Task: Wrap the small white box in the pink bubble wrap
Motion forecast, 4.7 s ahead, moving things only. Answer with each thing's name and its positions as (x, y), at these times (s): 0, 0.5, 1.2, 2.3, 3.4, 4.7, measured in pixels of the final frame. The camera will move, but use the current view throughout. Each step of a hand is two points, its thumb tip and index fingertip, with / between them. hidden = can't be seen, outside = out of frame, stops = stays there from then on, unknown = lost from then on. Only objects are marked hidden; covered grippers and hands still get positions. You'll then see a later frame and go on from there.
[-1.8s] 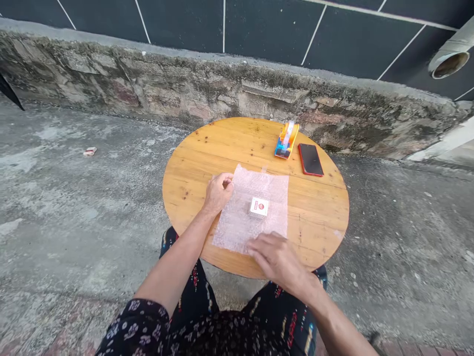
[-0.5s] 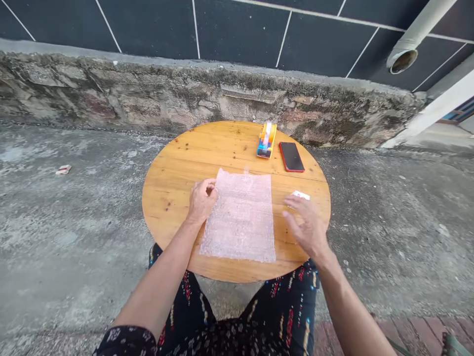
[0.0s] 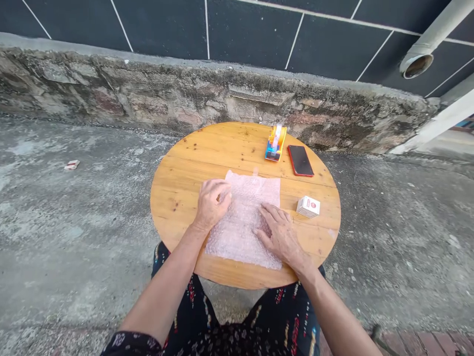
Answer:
left hand: (229, 195)/(232, 189) (237, 209)/(241, 204) (234, 208)/(241, 205) (233, 208)/(242, 206) (239, 211)/(245, 206) (221, 232)/(226, 224)
right hand: (257, 229)/(258, 208) (258, 229)/(261, 208) (271, 221)/(267, 213) (274, 219)/(269, 212) (253, 212)/(247, 202) (257, 208)/(252, 200)

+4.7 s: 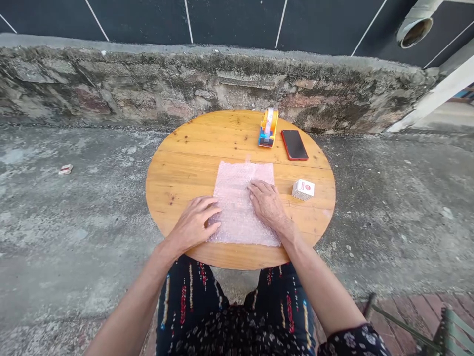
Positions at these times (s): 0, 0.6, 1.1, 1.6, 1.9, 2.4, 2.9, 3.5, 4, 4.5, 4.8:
small white box: (303, 189) (303, 189) (303, 189) (303, 189) (303, 189) (322, 193) (321, 193) (297, 202) (301, 203) (295, 216) (297, 216)
left hand: (219, 221)/(222, 213) (235, 212)/(241, 207) (234, 213)/(241, 208) (235, 214)/(240, 207) (236, 215)/(240, 207) (234, 214)/(238, 206) (232, 209)/(235, 203) (225, 202)/(227, 198) stops
right hand: (252, 195)/(247, 188) (255, 195)/(248, 188) (279, 239)/(270, 230) (263, 215)/(256, 210) (261, 191)/(257, 186) (330, 191)/(331, 181) (316, 198)/(329, 183) (299, 212)/(305, 189) (305, 210)/(310, 189) (298, 225)/(298, 205) (309, 229)/(303, 202)

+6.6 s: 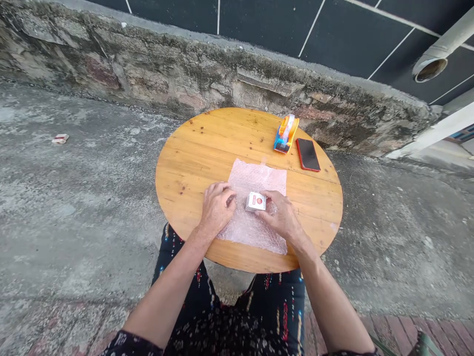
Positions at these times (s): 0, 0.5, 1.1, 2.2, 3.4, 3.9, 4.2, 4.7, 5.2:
pink bubble wrap sheet: (256, 206) (256, 206) (256, 206) (256, 206) (258, 196) (257, 198) (258, 193) stops
left hand: (232, 200)/(237, 197) (232, 200)/(237, 197) (232, 200)/(237, 197) (230, 196)/(235, 193) (250, 216)/(253, 222) (248, 220)/(251, 225) (253, 208)/(255, 213) (258, 193)/(258, 192) (258, 197)/(258, 198)
right hand: (257, 211)/(259, 195) (257, 211)/(258, 194) (257, 210)/(258, 194) (264, 244)/(256, 242) (282, 203)/(279, 198) (266, 204)/(258, 187) (274, 202)/(270, 186) (279, 205)/(287, 179) (280, 199)/(281, 186)

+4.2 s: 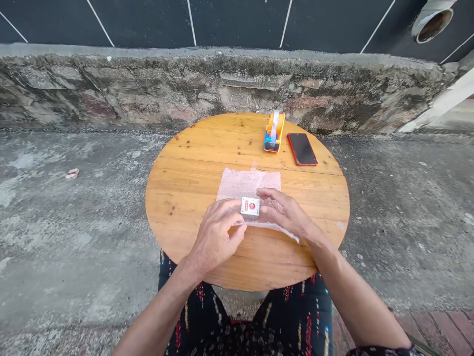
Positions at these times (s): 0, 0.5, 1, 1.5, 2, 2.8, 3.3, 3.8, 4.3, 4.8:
left hand: (240, 222)/(243, 227) (248, 203)/(248, 201) (247, 207)/(248, 208) (247, 207)/(250, 204) (247, 207)/(252, 199) (209, 219)/(206, 213) (229, 215)/(226, 217) (232, 211)/(223, 202) (238, 213)/(234, 212) (242, 215)/(239, 213)
right hand: (264, 211)/(258, 194) (270, 214)/(274, 184) (273, 206)/(273, 191) (284, 203)/(286, 190) (256, 221)/(248, 214) (258, 220)/(248, 215) (257, 220)/(250, 217) stops

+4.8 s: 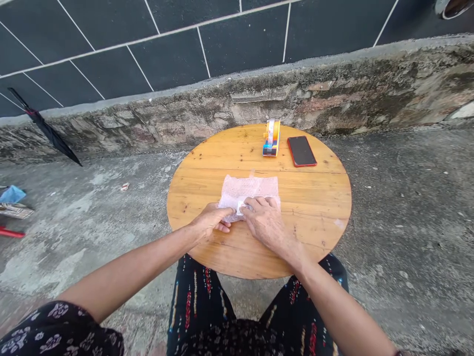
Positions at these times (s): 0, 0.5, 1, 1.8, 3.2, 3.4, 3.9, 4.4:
left hand: (236, 211)/(236, 211) (237, 210)/(237, 209) (237, 206)/(237, 207) (246, 206)/(242, 211) (244, 217)/(252, 215) (244, 218)/(250, 218) (242, 216)/(248, 219) (242, 216)/(246, 219)
right hand: (247, 214)/(244, 213) (248, 215)/(243, 213) (247, 215)/(243, 213) (250, 213)/(245, 209) (257, 217)/(244, 202) (270, 212)/(266, 199) (274, 215)/(277, 216) (264, 217)/(268, 220)

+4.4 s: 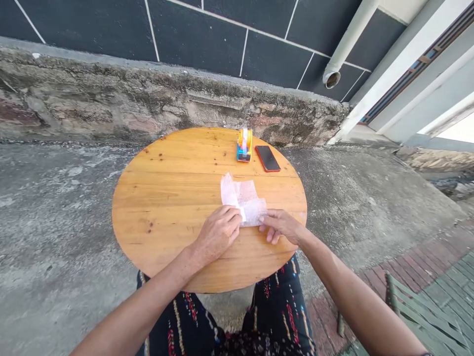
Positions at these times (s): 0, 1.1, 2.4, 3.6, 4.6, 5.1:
left hand: (237, 222)/(241, 225) (237, 224)/(244, 225) (237, 222)/(244, 220) (237, 221)/(241, 221) (233, 225)/(241, 214) (241, 213)/(235, 215)
right hand: (258, 219)/(257, 222) (257, 216)/(256, 222) (252, 216)/(250, 218) (246, 219)/(239, 220) (243, 221)/(237, 206) (244, 221)/(239, 201)

